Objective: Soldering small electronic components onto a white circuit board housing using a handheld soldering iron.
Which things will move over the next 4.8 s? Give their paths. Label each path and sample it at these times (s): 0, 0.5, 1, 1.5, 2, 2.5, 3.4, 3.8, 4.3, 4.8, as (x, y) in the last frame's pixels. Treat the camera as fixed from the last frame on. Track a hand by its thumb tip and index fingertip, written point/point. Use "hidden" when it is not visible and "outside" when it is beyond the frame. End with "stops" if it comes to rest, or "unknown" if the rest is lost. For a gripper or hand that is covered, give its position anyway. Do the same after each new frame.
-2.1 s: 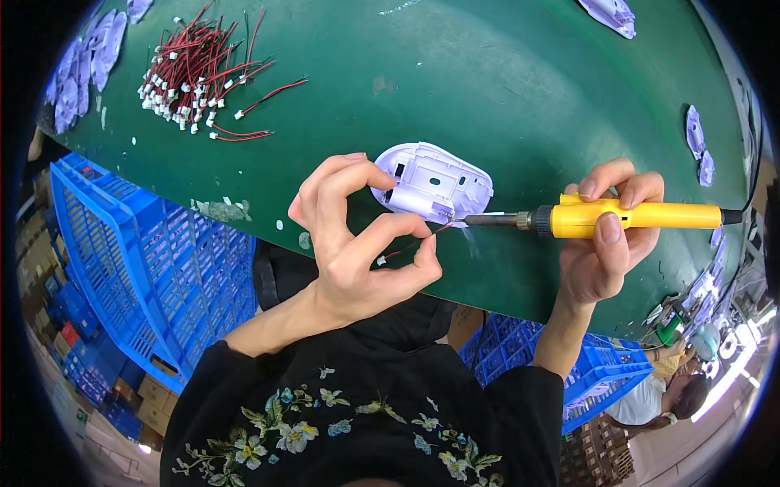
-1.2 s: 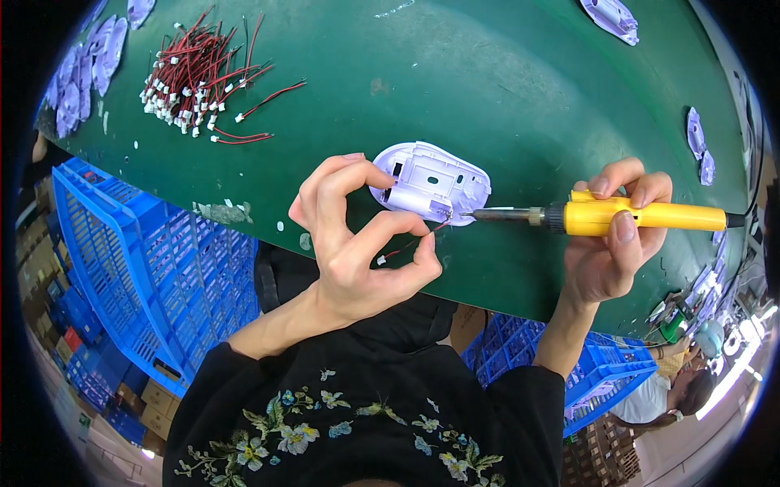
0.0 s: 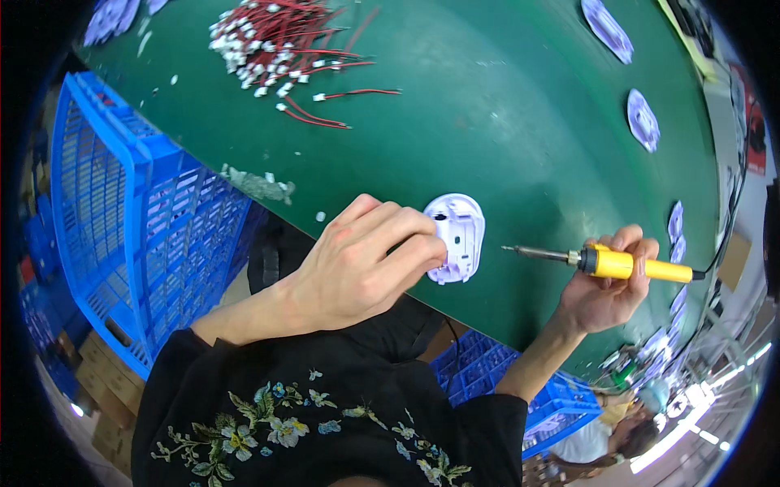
yellow soldering iron: (607, 263) (594, 222) (580, 215) (578, 218) (575, 219) (574, 219) (577, 220) (569, 215) stops
white plastic mouse housing: (453, 237) (447, 229) (448, 228) (447, 226) hidden hidden hidden hidden (433, 220) hidden
red-black wire with white connector: (448, 245) (438, 211) (437, 205) (436, 202) hidden hidden hidden hidden (420, 198) hidden
left hand: (423, 260)/(430, 253) (422, 217)/(427, 209) (422, 210)/(423, 204) (420, 207)/(421, 201) unknown
right hand: (643, 263)/(635, 252) (626, 220)/(622, 212) (613, 203)/(607, 209) (606, 214)/(609, 207) (598, 217)/(609, 206) (599, 218)/(608, 205) (600, 219)/(610, 206) (591, 215)/(605, 202) (590, 214)/(605, 199) (589, 210)/(599, 200)

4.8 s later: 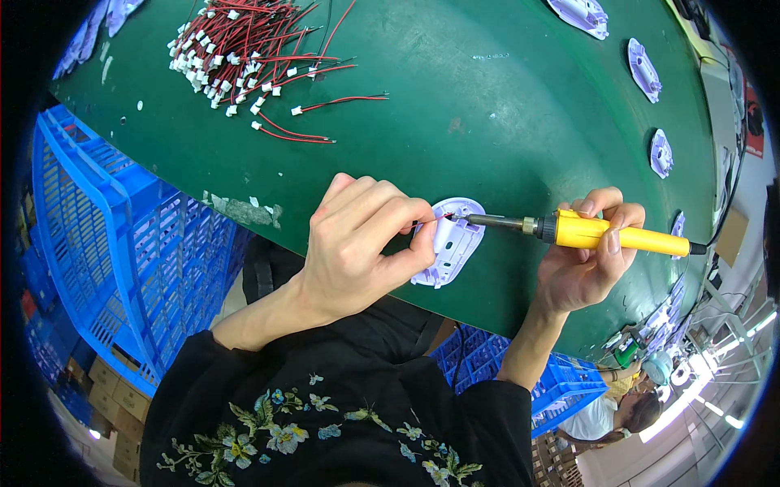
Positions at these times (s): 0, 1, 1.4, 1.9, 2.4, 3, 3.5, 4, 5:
yellow soldering iron: (583, 231) (580, 228) (582, 229) (584, 223) (583, 226) (614, 242) (639, 259) (645, 273) (636, 242)
white plastic mouse housing: hidden hidden hidden (444, 238) (444, 237) (446, 236) (416, 225) (378, 214) (561, 117)
white plastic mouse housing: (643, 69) (643, 69) (643, 69) (643, 69) (643, 69) (643, 69) (643, 69) (643, 69) (652, 96)
red-black wire with white connector: hidden hidden hidden (427, 216) (427, 214) (408, 217) (370, 226) (338, 216) hidden
right hand: (608, 232)/(615, 216) (609, 228)/(615, 214) (612, 227)/(616, 214) (613, 227)/(618, 211) (604, 226)/(617, 213) (639, 246)/(645, 232) (643, 254)/(652, 252) (645, 264)/(652, 265) (629, 235)/(637, 229)

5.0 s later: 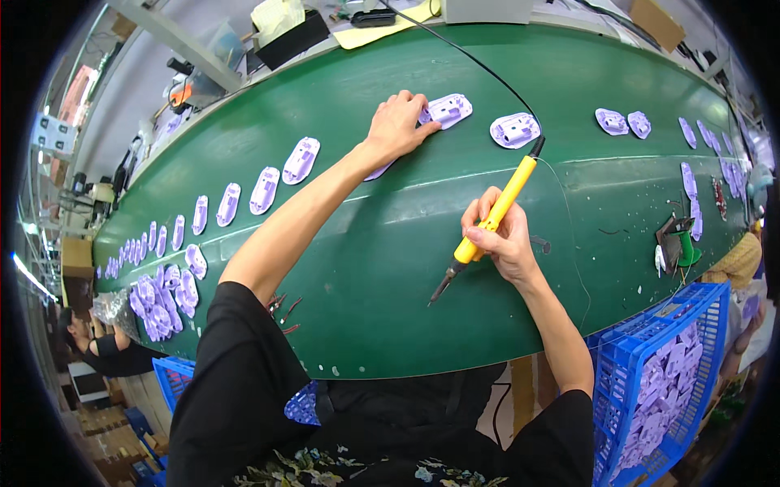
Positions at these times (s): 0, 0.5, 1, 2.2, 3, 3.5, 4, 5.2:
yellow soldering iron: (490, 224) (502, 225) (463, 236) (421, 255) (419, 256) (418, 257) (418, 256) (423, 252)
white plastic mouse housing: (367, 235) (373, 171) stops
white plastic mouse housing: (445, 112) (366, 283) (361, 298) (361, 298) (361, 297) (361, 297) hidden (361, 297)
red-black wire with white connector: hidden hidden (298, 310) (370, 332) (371, 330) (371, 330) hidden (371, 329)
left hand: (431, 126)/(422, 106) (345, 308)/(341, 275) (300, 321)/(289, 314) (365, 330)/(361, 330) stops
right hand: (466, 233)/(486, 215) (493, 225)/(505, 207) (453, 228)/(471, 213) (411, 245)/(430, 226) (409, 250)/(427, 231) (406, 251)/(426, 232) (406, 252)/(426, 232) (414, 245)/(435, 226)

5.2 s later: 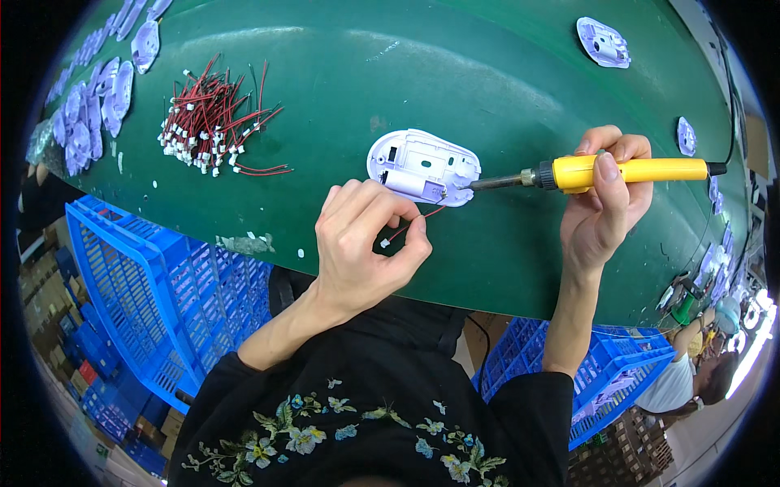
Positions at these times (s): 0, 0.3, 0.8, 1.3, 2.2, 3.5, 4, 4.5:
yellow soldering iron: (590, 173) (589, 173) (596, 181) (566, 182) (533, 179) stops
white plastic mouse housing: (424, 168) (423, 167) (433, 199) (427, 230) (419, 231) stops
red-black wire with white connector: (412, 223) (413, 221) (446, 275) (397, 231) (369, 231) stops
left hand: (407, 222)/(404, 223) (408, 222)/(404, 222) (425, 273)/(440, 255) (381, 241)/(389, 233) (376, 226)/(372, 225) stops
right hand: (594, 160)/(619, 154) (594, 160)/(620, 154) (608, 166)/(625, 158) (589, 166)/(597, 160) (533, 168)/(568, 155) (531, 175)/(567, 158) (530, 175)/(568, 158) (538, 175)/(572, 157)

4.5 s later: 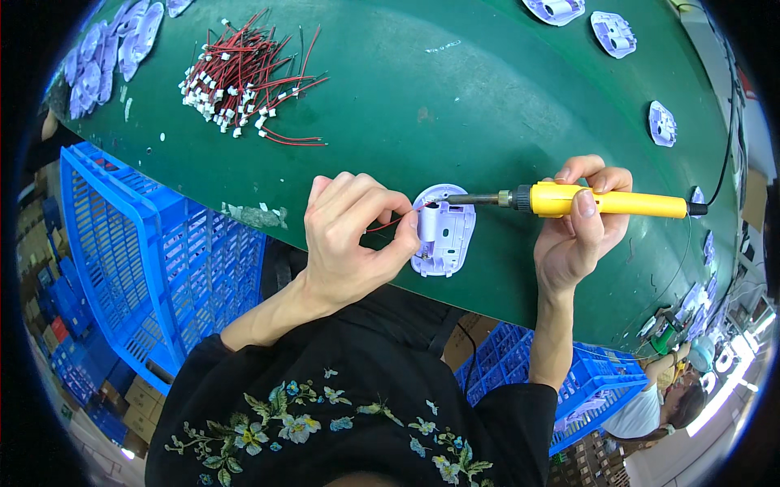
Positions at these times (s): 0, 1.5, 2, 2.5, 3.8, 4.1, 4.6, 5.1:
yellow soldering iron: (568, 201) (566, 199) (602, 202) (645, 222) (648, 224) (638, 222) (620, 200) (611, 194)
white plastic mouse housing: (442, 230) hidden (441, 230) (445, 230) hidden (634, 64) stops
white plastic mouse housing: (555, 7) (555, 7) (555, 7) (555, 7) (652, 87) (475, 161) (458, 169) (458, 169)
red-black wire with white connector: hidden hidden hidden hidden hidden hidden (285, 146) (417, 207)
right hand: (572, 193)/(601, 183) (577, 192)/(598, 182) (621, 196)/(633, 188) (666, 220)/(673, 211) (636, 212)/(651, 203) (658, 218)/(654, 207) (646, 189)/(641, 188) (619, 181)/(629, 180)

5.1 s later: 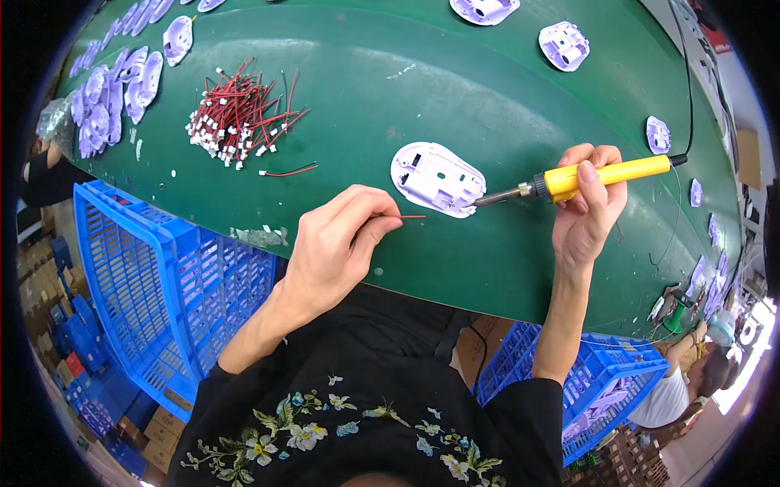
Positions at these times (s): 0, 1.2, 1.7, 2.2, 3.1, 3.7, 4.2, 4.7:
yellow soldering iron: (579, 178) (568, 181) (567, 185) (580, 184) (581, 185) (582, 187) (587, 186) (595, 185)
white plastic mouse housing: (438, 179) (437, 179) (452, 201) stops
red-black wire with white connector: (405, 217) (431, 216) (428, 213) (439, 238) (444, 236) stops
left hand: (387, 220)/(386, 210) (412, 228)/(415, 216) (411, 220)/(413, 212) (435, 242)/(434, 232) (442, 238)/(441, 231) (443, 237)/(444, 227) stops
right hand: (583, 163)/(596, 162) (559, 171)/(586, 162) (562, 172)/(588, 163) (575, 175)/(597, 164) (586, 172)/(598, 164) (593, 173)/(600, 164) (600, 174)/(608, 166) (617, 175)/(618, 165)

